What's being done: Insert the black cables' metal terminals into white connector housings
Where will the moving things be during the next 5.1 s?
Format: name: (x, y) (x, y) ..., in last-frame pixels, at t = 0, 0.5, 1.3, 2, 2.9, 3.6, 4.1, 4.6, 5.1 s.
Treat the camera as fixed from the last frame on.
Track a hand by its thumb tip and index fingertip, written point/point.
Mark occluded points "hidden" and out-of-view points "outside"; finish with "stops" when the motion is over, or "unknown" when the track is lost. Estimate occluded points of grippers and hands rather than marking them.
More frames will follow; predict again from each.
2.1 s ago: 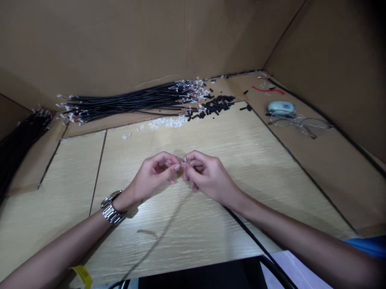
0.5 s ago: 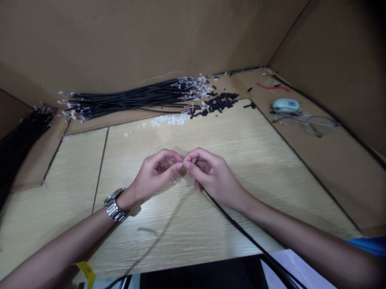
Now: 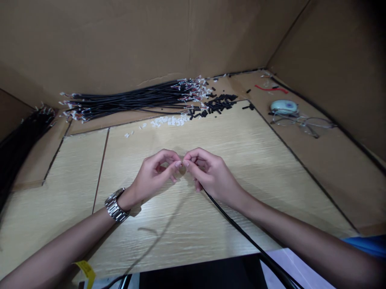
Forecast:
black cable with metal terminals: (232, 222) (233, 223) (230, 224) (229, 223) (230, 224) (223, 221) (218, 219) stops
left hand: (182, 166)/(181, 163) (183, 168)/(185, 170) (181, 166)/(182, 173) (181, 166)/(182, 172) (183, 168)/(184, 171) (180, 164)/(181, 165) (179, 165)/(180, 164) (179, 166)/(180, 164) (181, 175)/(186, 169)
right hand: (183, 162)/(184, 165) (184, 163)/(187, 166) (187, 169)/(187, 173) (186, 168)/(186, 171) (185, 168)/(187, 172) (182, 165)/(181, 154) (180, 166)/(180, 170) (182, 163)/(188, 162) (183, 167)/(187, 175)

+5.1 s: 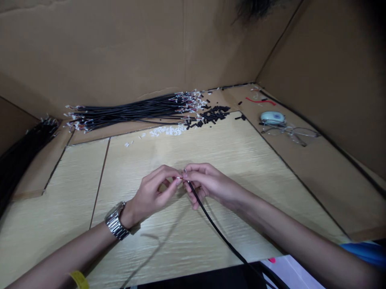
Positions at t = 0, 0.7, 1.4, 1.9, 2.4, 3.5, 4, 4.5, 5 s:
left hand: (178, 183)/(183, 178) (177, 180)/(180, 175) (178, 175)/(180, 169) (177, 174)/(179, 170) (180, 173)/(180, 177) (179, 174)/(177, 181) stops
right hand: (180, 175)/(184, 184) (180, 173)/(184, 179) (178, 174)/(182, 176) (179, 169)/(183, 177) (183, 170)/(186, 174) (185, 175)/(185, 177) stops

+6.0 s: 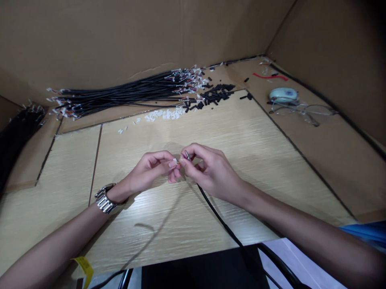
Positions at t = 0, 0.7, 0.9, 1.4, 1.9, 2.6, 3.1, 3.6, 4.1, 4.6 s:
black cable with metal terminals: (220, 218) (216, 215) (215, 216) (215, 216) (215, 217) (218, 218) (218, 218) (218, 218) (215, 216) (208, 212)
left hand: (177, 163)/(178, 171) (177, 162)/(177, 170) (178, 162)/(177, 171) (176, 161)/(178, 169) (176, 162)/(178, 169) (177, 162)/(179, 170) (178, 162)/(180, 169) (178, 163)/(178, 171) (176, 160)/(174, 168) (176, 159)/(176, 157)

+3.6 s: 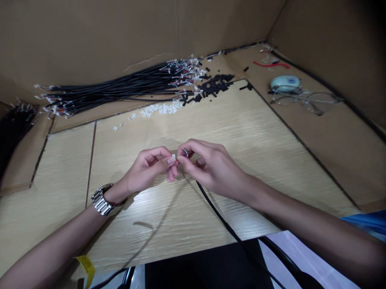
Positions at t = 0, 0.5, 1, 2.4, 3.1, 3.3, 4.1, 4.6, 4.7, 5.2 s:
black cable with metal terminals: (219, 215) (215, 212) (208, 209) (213, 215) (214, 214) (215, 214) (212, 216) stops
white connector housing: (173, 157) (170, 154) (172, 156) (173, 159) (171, 165) (176, 170) (170, 158) (171, 165) stops
left hand: (175, 159)/(176, 168) (173, 156)/(172, 164) (173, 155)/(173, 152) (174, 158)/(174, 156) (168, 162)/(172, 161) (167, 165)/(173, 165) (170, 158)/(171, 168) (171, 166)/(170, 177) stops
right hand: (180, 158)/(181, 162) (174, 155)/(179, 157) (173, 159)/(178, 159) (172, 154)/(177, 157) (173, 159)/(176, 164) (173, 162)/(176, 167) (183, 159)/(180, 162) (183, 168)/(178, 171) stops

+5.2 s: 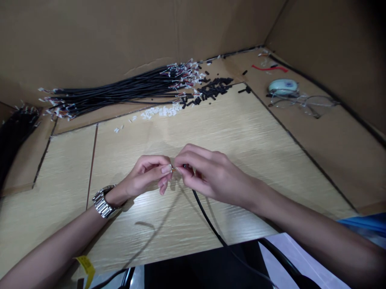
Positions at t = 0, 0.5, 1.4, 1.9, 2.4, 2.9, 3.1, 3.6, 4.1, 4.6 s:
black cable with metal terminals: (207, 220) (207, 221) (198, 210) (190, 214) (189, 210) (195, 211) (194, 212) (196, 212) (198, 212) (199, 216)
white connector housing: (170, 167) (171, 166) (167, 160) (168, 159) (168, 158) (172, 162) (171, 162) (170, 161) (170, 158) (167, 163)
left hand: (170, 168)/(170, 180) (173, 167)/(172, 178) (169, 160)/(169, 171) (169, 159)/(170, 169) (168, 157)/(169, 169) (172, 164)/(173, 162) (172, 163)/(172, 162) (171, 164)/(172, 165) (166, 162)/(166, 160) (170, 164)/(168, 174)
right hand: (181, 171)/(176, 174) (178, 170)/(175, 174) (173, 159)/(183, 160) (176, 167)/(173, 167) (170, 165)/(171, 168) (175, 165)/(177, 170) (176, 165)/(176, 171) (172, 161)/(177, 164) (177, 161)/(178, 166) (180, 167)/(177, 169)

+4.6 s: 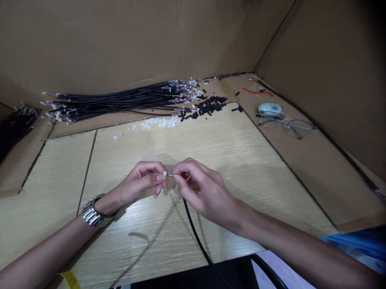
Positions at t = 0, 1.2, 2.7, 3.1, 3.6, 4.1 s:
black cable with metal terminals: (193, 229) (194, 234) (196, 235) (196, 236) (193, 229) (195, 231)

